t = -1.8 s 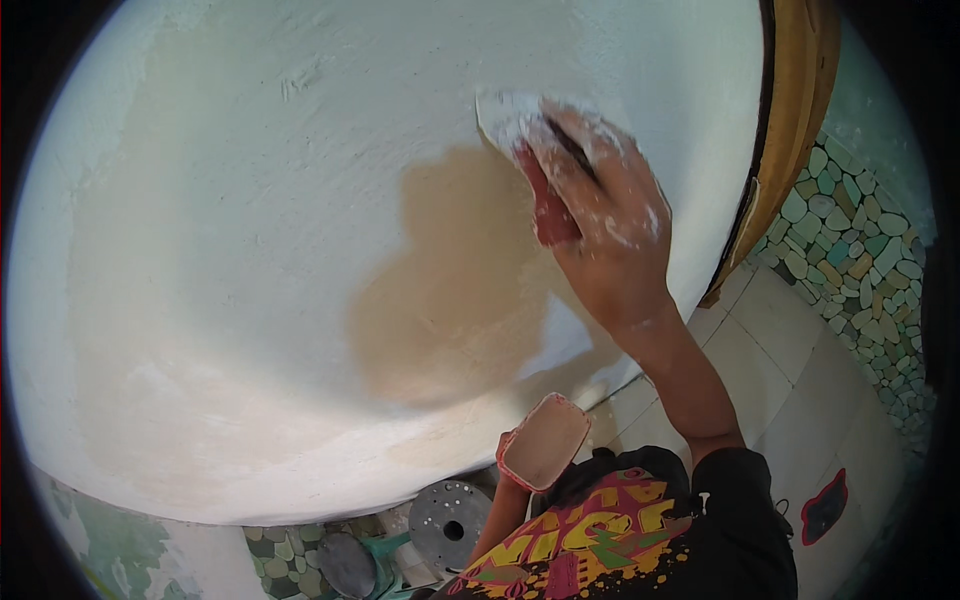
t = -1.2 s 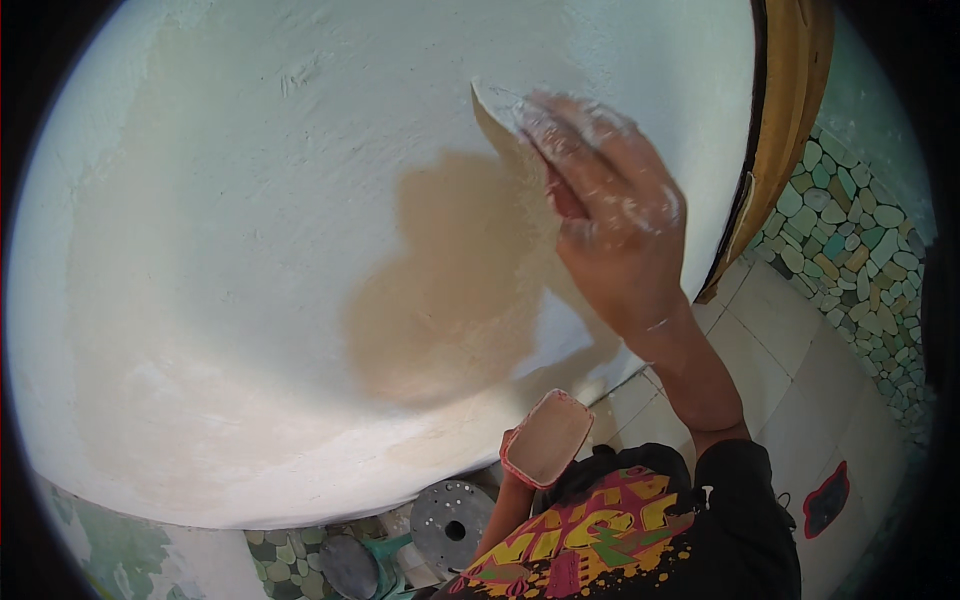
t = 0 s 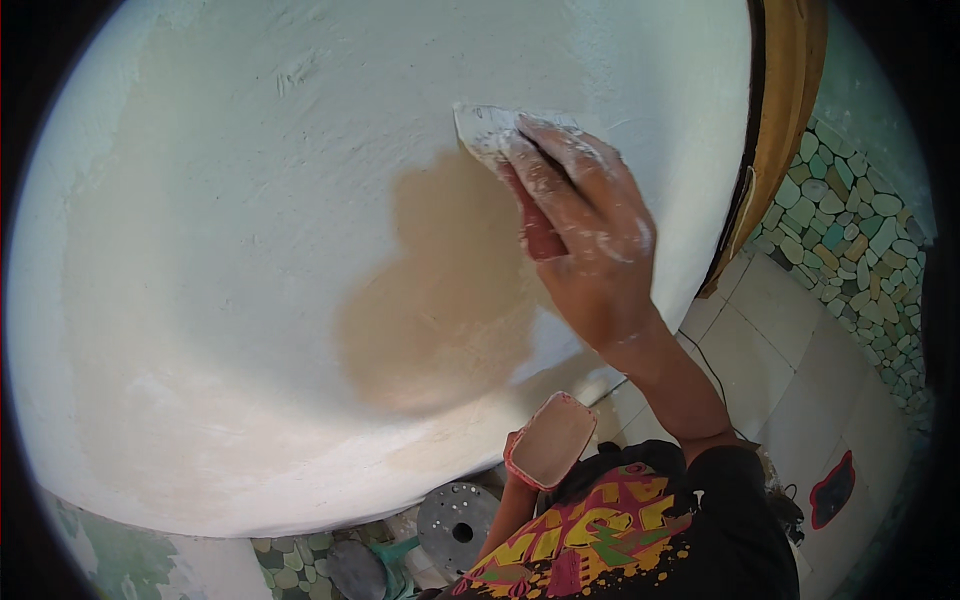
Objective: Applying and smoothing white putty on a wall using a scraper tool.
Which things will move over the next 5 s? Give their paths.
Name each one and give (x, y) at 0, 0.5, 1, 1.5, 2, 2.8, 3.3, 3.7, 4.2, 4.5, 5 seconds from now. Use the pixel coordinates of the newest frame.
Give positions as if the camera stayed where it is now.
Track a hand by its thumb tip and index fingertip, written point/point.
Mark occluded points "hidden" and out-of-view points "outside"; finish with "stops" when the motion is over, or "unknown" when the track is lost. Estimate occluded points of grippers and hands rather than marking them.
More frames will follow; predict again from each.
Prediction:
red putty scraper: (518, 168) (527, 80) (594, 56) (621, 147) (565, 180) (544, 157) (546, 207) (551, 171) (547, 166) (538, 211) (544, 217)
red rectangular putty container: (550, 441) (552, 441) (556, 439) (557, 434) (550, 442) (559, 434) stops
left hand: (535, 421)/(558, 401) (538, 426)/(559, 403) (535, 419)/(563, 398) (545, 417)/(566, 396) (534, 422)/(556, 399) (547, 414)/(569, 396) (544, 417)/(567, 399) (548, 410)/(571, 391) stops
right hand: (543, 196)/(519, 141) (582, 119)/(532, 60) (645, 89)/(587, 32) (636, 202)/(617, 131) (564, 227)/(556, 160) (566, 200)/(532, 141) (577, 247)/(532, 195) (567, 221)/(531, 157) (555, 220)/(533, 154) (545, 258)/(517, 198) (546, 259)/(533, 192)

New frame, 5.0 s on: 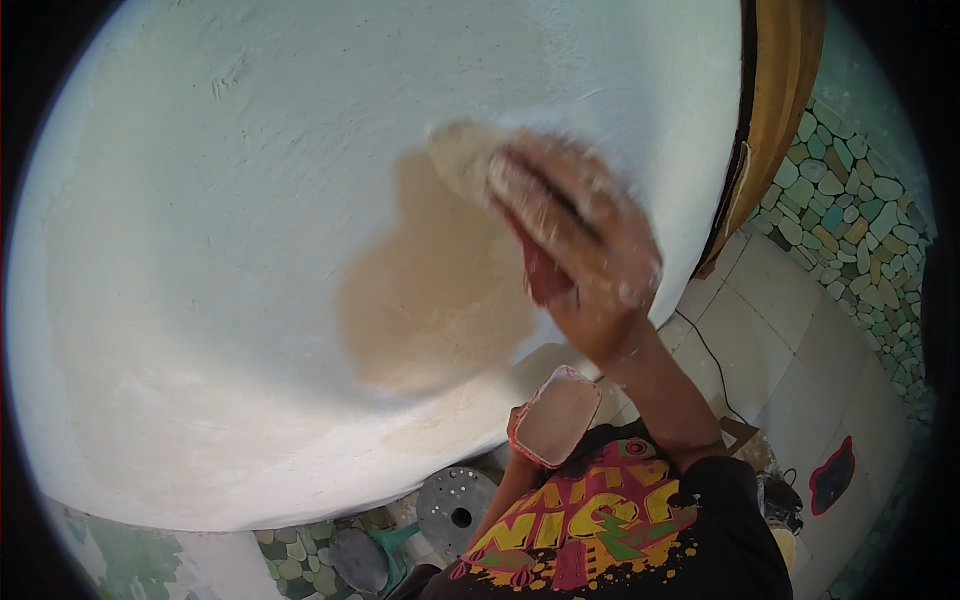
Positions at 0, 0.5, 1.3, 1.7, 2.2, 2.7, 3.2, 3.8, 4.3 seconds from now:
red putty scraper: (513, 202) (569, 148) (523, 121) (522, 227) (586, 398) (601, 400) (576, 442) (571, 466) (589, 377)
red rectangular putty container: (553, 418) (549, 419) (550, 415) (553, 419) (559, 423) (570, 438) (566, 444) (567, 459) (542, 438)
right hand: (520, 246)/(494, 177) (571, 192)/(556, 114) (563, 159)/(517, 108) (564, 247)/(515, 205) (603, 402)/(586, 390) (614, 402)/(609, 388) (598, 438)/(580, 424) (597, 462)/(568, 464) (616, 376)/(603, 355)

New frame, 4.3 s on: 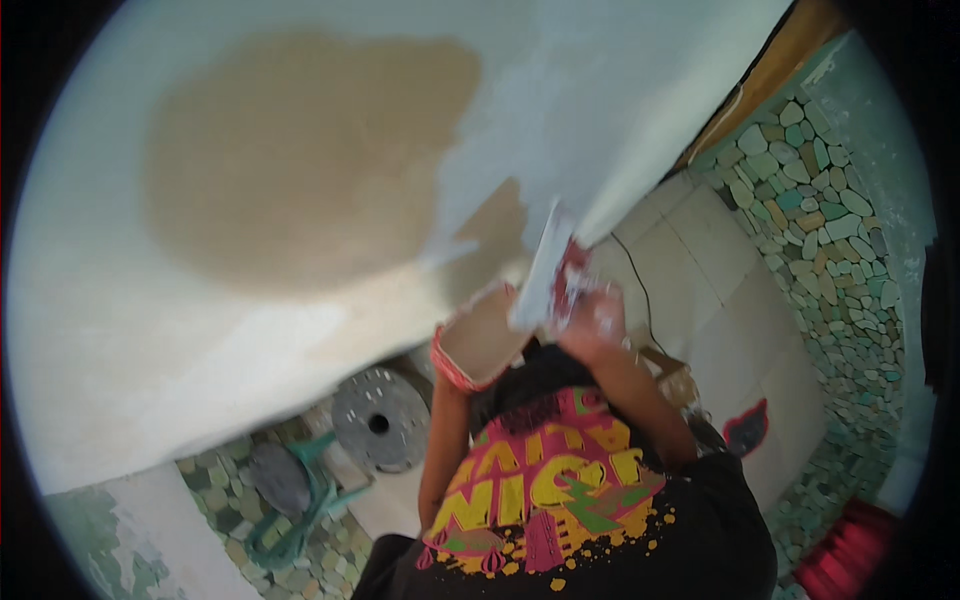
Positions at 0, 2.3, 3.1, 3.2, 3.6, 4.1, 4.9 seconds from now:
red putty scraper: (552, 270) (483, 0) outside outside (510, 2) outside (530, 30)
red rectangular putty container: (483, 339) (494, 346) (506, 335) stops
left hand: (524, 333)/(518, 306) (457, 308)/(487, 304) (466, 310)/(498, 309) (470, 310)/(500, 310) (478, 304)/(502, 307) (471, 306)/(500, 306) (472, 303)/(493, 307)
right hand: (584, 272)/(569, 248) (456, 80)/outside (596, 55)/outside (553, 61)/outside (539, 59)/outside (484, 41)/outside (544, 64)/outside

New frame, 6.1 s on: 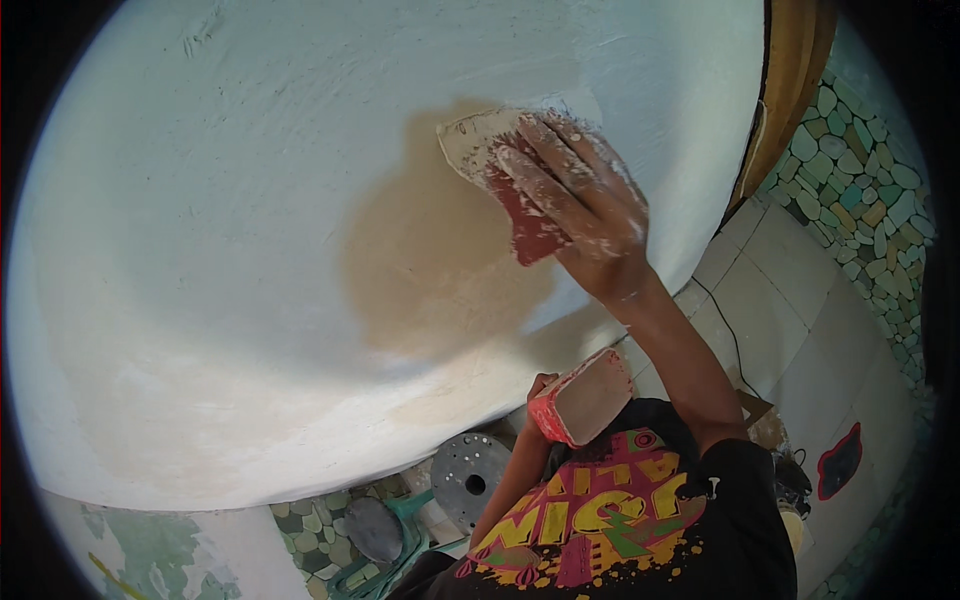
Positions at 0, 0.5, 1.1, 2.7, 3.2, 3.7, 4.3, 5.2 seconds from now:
red putty scraper: (513, 175) (534, 166) (479, 120) (545, 196) (543, 207) (531, 211) (553, 198) (533, 156)
right hand: (527, 197)/(508, 150) (553, 189)/(523, 132) (522, 147)/(471, 82) (555, 224)/(539, 174) (567, 232)/(545, 175) (568, 234)/(533, 182) (572, 213)/(545, 167) (558, 186)/(533, 143)

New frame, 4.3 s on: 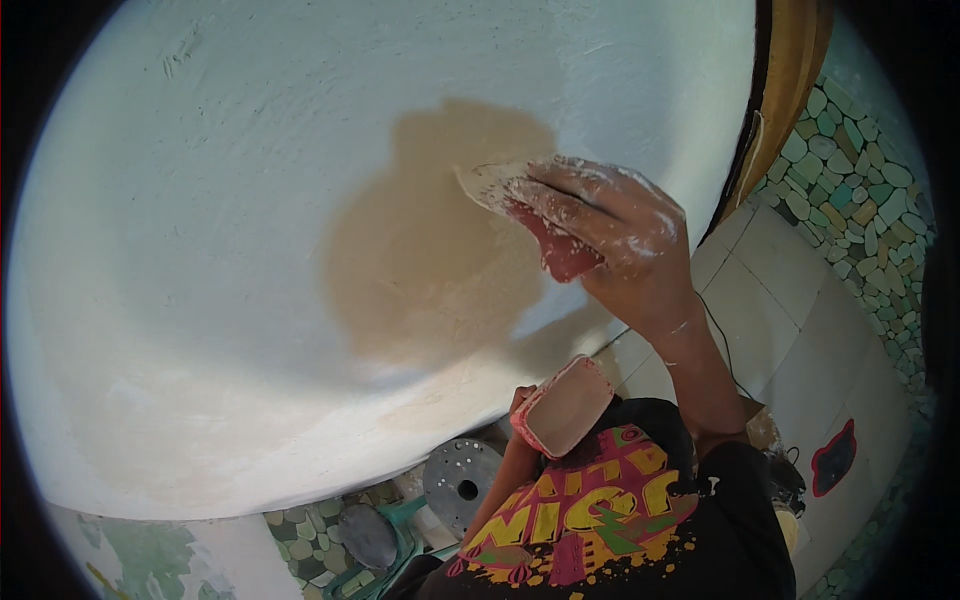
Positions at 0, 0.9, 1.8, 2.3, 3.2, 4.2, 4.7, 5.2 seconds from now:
red putty scraper: (535, 210) (516, 165) (526, 184) (554, 143) (549, 175) (498, 193) (497, 188) (494, 185)
right hand: (555, 225)/(527, 179) (541, 196)/(515, 154) (532, 210)/(514, 175) (555, 176)/(542, 132) (555, 196)/(542, 151) (530, 230)/(491, 187) (515, 229)/(490, 182) (518, 220)/(486, 184)

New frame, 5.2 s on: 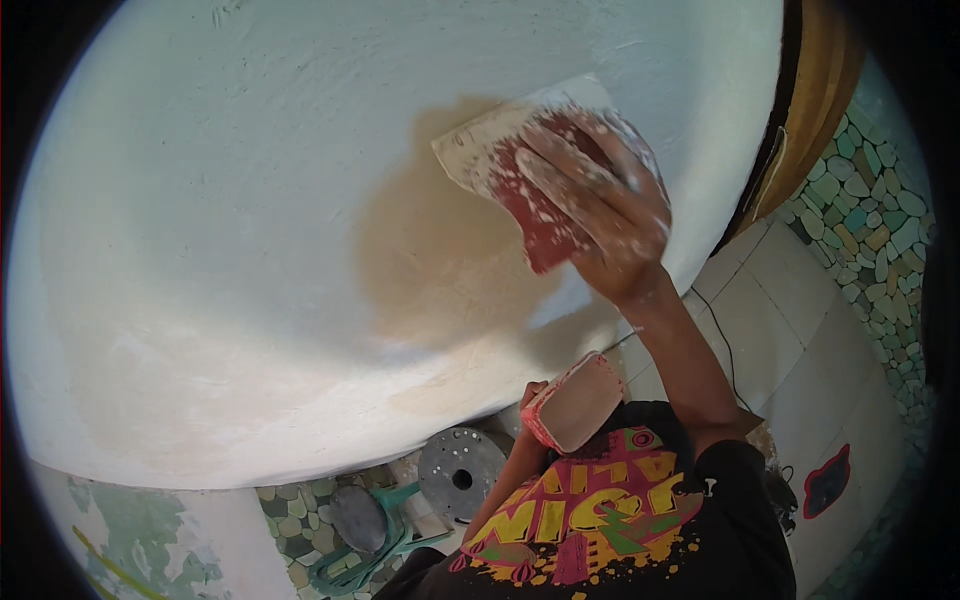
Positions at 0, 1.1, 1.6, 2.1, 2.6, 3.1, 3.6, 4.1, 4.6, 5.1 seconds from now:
red putty scraper: (528, 168) (537, 201) (504, 218) (550, 175) (569, 171) (565, 207) (565, 180) (647, 229) (609, 176) (619, 178)
left hand: (544, 388)/(575, 374) (556, 376)/(586, 358) unknown
right hand: (547, 205)/(521, 165) (589, 221)/(535, 172) (545, 236)/(490, 191) (569, 196)/(542, 149) (581, 207)/(571, 152) (570, 232)/(563, 186) (570, 208)/(562, 156) (616, 249)/(618, 202) (618, 219)/(595, 157) (598, 212)/(602, 158)

